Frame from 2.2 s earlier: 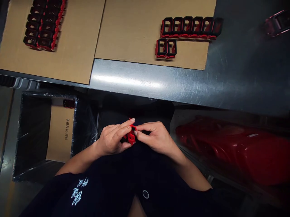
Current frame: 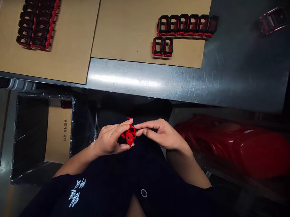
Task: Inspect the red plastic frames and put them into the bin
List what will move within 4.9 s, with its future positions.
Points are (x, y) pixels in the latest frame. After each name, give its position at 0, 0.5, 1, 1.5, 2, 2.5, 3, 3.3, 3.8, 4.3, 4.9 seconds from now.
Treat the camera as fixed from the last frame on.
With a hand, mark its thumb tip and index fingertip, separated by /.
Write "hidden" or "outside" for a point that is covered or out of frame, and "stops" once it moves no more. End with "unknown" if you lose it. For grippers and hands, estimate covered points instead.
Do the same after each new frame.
red and black plastic frame: (130, 136) (131, 136) (128, 133) (128, 130) (129, 129) (130, 124) (121, 130) (82, 110) (57, 107) (56, 106) (59, 104)
red and black plastic frame: (122, 138) (123, 138) (119, 136) (120, 135) (121, 132) (119, 129) (112, 132) hidden hidden hidden (116, 121)
left hand: (133, 143)/(132, 125) (133, 144)/(132, 125) (133, 151)/(126, 122) (133, 146)/(126, 120) (133, 142)/(125, 117) (129, 138)/(123, 118) (117, 139)/(122, 127) (81, 116)/(80, 110) (58, 107)/(58, 108) (56, 104)/(56, 106) (115, 111)/(118, 110)
right hand: (142, 132)/(132, 128) (137, 134)/(130, 135) (136, 135)/(127, 134) (133, 136)/(127, 133) (131, 136)/(130, 130) (132, 130)/(131, 121) (123, 133)/(118, 124) (120, 129)/(117, 120) (121, 124)/(122, 119) (120, 123)/(120, 119) (114, 132)/(117, 126)

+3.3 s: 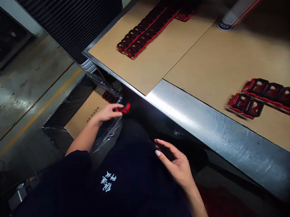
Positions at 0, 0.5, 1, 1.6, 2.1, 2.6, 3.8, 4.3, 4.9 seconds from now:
red and black plastic frame: (124, 109) (101, 93) (103, 92) (107, 93) stops
red and black plastic frame: hidden hidden hidden (162, 144) (176, 158) (174, 155) (173, 157) stops
left hand: (122, 114)/(122, 107) (102, 93)/(100, 94) (104, 91)/(102, 92) (170, 136)/(170, 135) (186, 151)/(190, 153) (176, 142)/(180, 139) (173, 171)/(184, 147) (168, 168)/(189, 148) (164, 162)/(183, 148)
right hand: (156, 151)/(156, 140) (157, 146)/(157, 141) (156, 144)/(155, 139) (156, 152)/(157, 147) (177, 165)/(172, 158) (174, 158)/(170, 158) (182, 159)/(176, 155) (185, 164)/(180, 159) (174, 165)/(176, 153)

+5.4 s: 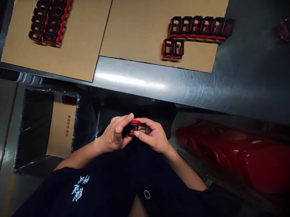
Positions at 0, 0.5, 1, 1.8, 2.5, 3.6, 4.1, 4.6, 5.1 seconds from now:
left hand: (131, 133)/(120, 128) (136, 139)/(116, 113) (135, 137)/(119, 111) (131, 129)/(137, 120) (127, 123)/(134, 117) (127, 135)/(133, 115) (135, 141)/(127, 116) (136, 141)/(127, 114) (136, 142)/(127, 113)
right hand: (133, 133)/(131, 122) (137, 127)/(130, 126) (137, 126)/(129, 123) (133, 130)/(129, 127) (133, 128)/(131, 118) (134, 128)/(131, 123) (137, 130)/(134, 122) (134, 130)/(132, 125) (134, 129)/(131, 128)

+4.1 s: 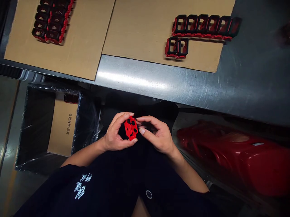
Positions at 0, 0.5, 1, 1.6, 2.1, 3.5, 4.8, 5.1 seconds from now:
red and black plastic frame: (131, 128) (131, 128) (131, 128) (129, 126) (130, 127) (62, 103) (62, 98) (62, 98)
left hand: (137, 141)/(130, 115) (138, 140)/(130, 113) (137, 141)/(130, 112) (135, 142)/(128, 113) (136, 141)/(129, 114) (62, 101)/(61, 102) unknown
right hand: (139, 129)/(136, 121) (136, 129)/(134, 125) (136, 128)/(133, 127) (135, 130)/(132, 127) (133, 132)/(130, 127) (122, 122)/(125, 117) (174, 64)/(176, 54) (169, 54)/(174, 43)

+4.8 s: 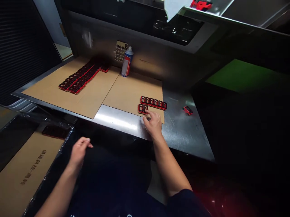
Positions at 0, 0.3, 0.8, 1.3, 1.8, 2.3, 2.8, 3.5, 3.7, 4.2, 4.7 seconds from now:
red and black plastic frame: (146, 110) (145, 109) (146, 109) (121, 138) (133, 172) (138, 169) (123, 161) (124, 161) (126, 164) (125, 166) (124, 160)
red and black plastic frame: (141, 108) (141, 108) (141, 107) (116, 140) (125, 174) (125, 172) (111, 164) (113, 165) (115, 167) (115, 167) (112, 164)
right hand: (144, 117)/(144, 112) (141, 111)/(143, 107) (139, 111)/(141, 107) (120, 149)/(119, 144) (133, 189)/(138, 155) (134, 178)/(135, 155) (118, 169)/(120, 148) (127, 172)/(128, 152) (134, 166)/(129, 164) (130, 169)/(127, 172) (125, 170)/(124, 171)

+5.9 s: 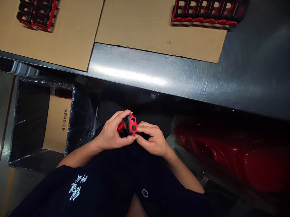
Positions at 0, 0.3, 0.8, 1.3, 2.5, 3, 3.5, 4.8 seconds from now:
red and black plastic frame: (132, 124) (133, 126) (133, 127) (134, 127) (134, 128) (132, 127) (127, 129) (130, 134)
left hand: (134, 135)/(132, 111) (133, 135)/(135, 113) (131, 133)/(135, 113) (131, 133)/(134, 113) (136, 141)/(123, 107) (129, 138)/(134, 115) (131, 145)/(125, 114) (132, 140)/(131, 129)
right hand: (135, 134)/(130, 134) (138, 132)/(133, 130) (139, 131)/(134, 127) (139, 129)/(134, 126) (139, 126)/(132, 123) (131, 134)/(129, 131) (137, 128)/(133, 123) (134, 132)/(130, 137)

